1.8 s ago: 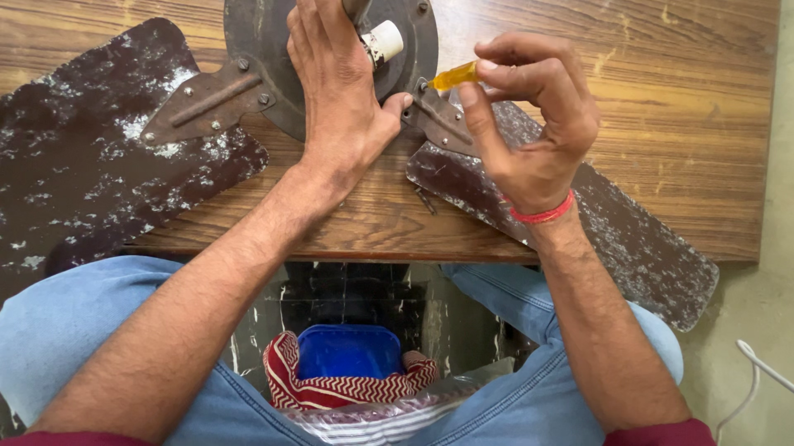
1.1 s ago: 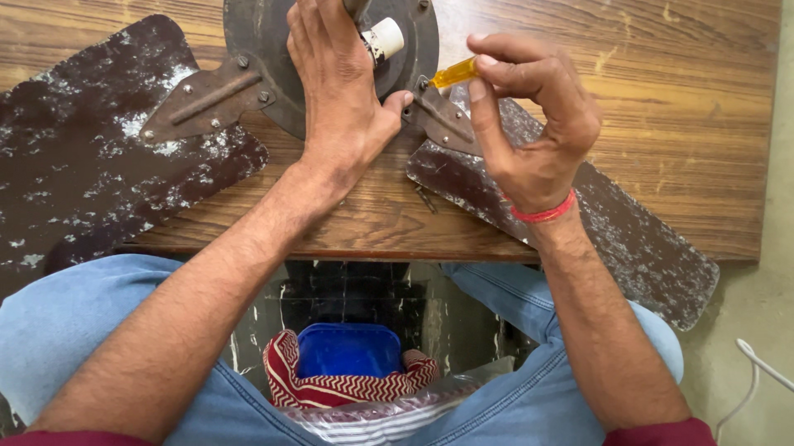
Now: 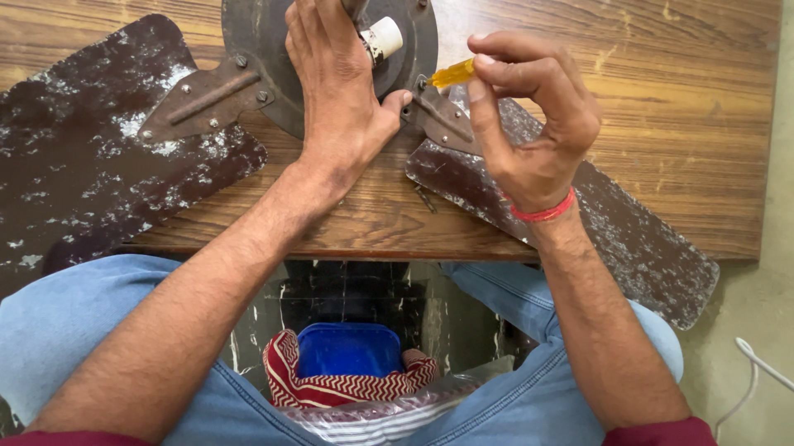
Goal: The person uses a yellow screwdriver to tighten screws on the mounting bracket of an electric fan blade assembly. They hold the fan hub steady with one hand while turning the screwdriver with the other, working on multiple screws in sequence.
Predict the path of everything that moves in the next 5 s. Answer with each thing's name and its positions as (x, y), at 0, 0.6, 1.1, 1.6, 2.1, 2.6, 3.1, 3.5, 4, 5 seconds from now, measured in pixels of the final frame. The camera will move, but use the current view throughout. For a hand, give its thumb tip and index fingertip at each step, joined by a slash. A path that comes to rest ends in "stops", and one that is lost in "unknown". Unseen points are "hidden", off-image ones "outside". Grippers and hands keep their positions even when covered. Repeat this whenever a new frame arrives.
right hand: (478, 78)/(485, 78) (479, 80)/(486, 80) (477, 79)/(490, 80) (473, 81)/(488, 82) (462, 80)/(487, 81) (462, 75)/(487, 79) (467, 73)/(487, 75) (473, 70)/(489, 70) (461, 79)/(485, 71) (459, 73)/(462, 43)

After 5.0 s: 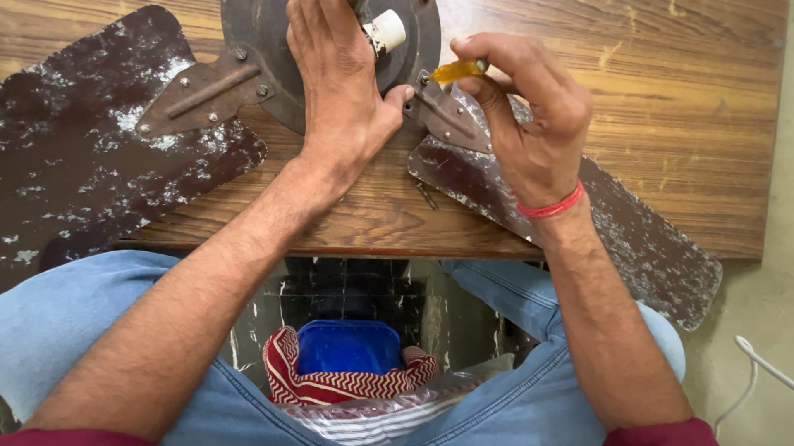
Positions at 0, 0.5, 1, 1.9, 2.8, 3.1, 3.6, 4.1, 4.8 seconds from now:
yellow screwdriver: (455, 71) (460, 67) (490, 88) (398, 186) (474, 184) (512, 146) (482, 101) (503, 88) (468, 108)
small metal screw: (422, 188) (422, 188) (422, 188) (365, 191) (442, 157) (473, 122) (442, 82) (459, 82) (418, 106)
left hand: (403, 85)/outside (411, 85)/outside (403, 83)/outside (418, 99)/outside (424, 94)/outside (425, 99)/outside (421, 98)/outside (411, 97)/outside (408, 91)/outside
right hand: (459, 73)/(462, 43) (460, 71)/(476, 48) (501, 53)/(491, 34) (357, 198)/(368, 180) (442, 175)/(449, 145) (480, 133)/(484, 116) (450, 92)/(445, 68) (467, 91)/(465, 71) (433, 114)/(431, 95)

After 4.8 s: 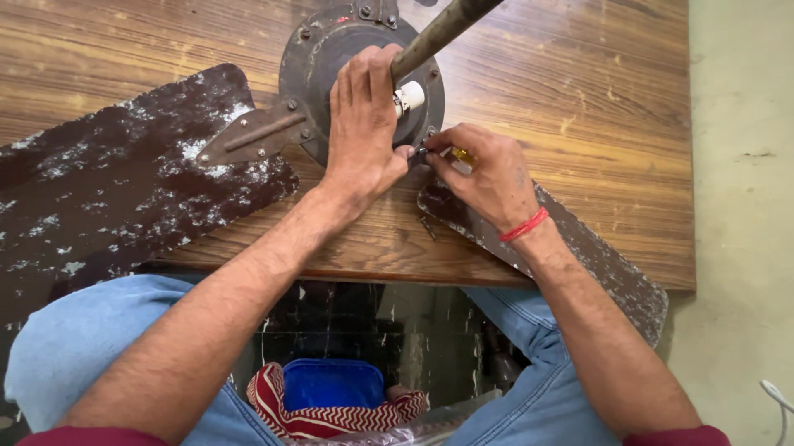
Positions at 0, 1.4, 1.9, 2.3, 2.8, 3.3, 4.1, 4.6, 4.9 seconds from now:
yellow screwdriver: (462, 155) (458, 157) (476, 127) (455, 135) (452, 135) (450, 136) (445, 140) stops
right hand: (432, 158)/(432, 143) (421, 165)/(435, 155) (467, 119)/(464, 88) (457, 127)/(468, 114) (453, 127)/(464, 114) (436, 141)/(447, 104) (457, 141)/(472, 126) (456, 139)/(469, 133) (460, 134)/(466, 126)

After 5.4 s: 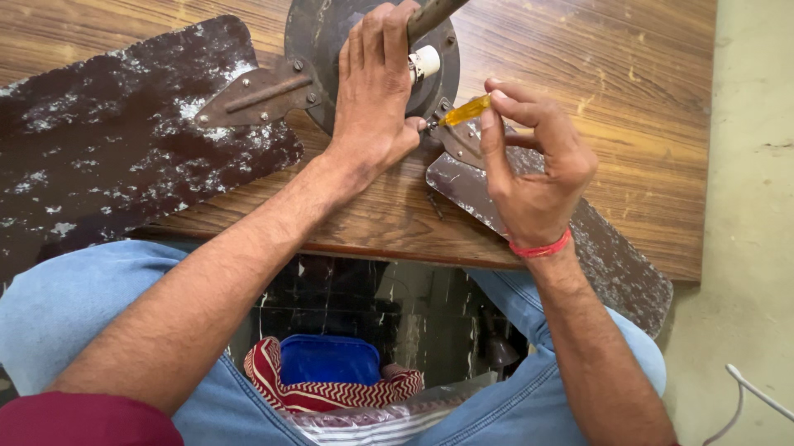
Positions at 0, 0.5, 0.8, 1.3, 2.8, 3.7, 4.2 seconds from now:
right hand: (489, 115)/(495, 108) (488, 118)/(493, 111) (478, 116)/(494, 112) (479, 115)/(495, 114) (481, 116)/(492, 114) (478, 120)/(494, 112) (472, 117)/(491, 114)

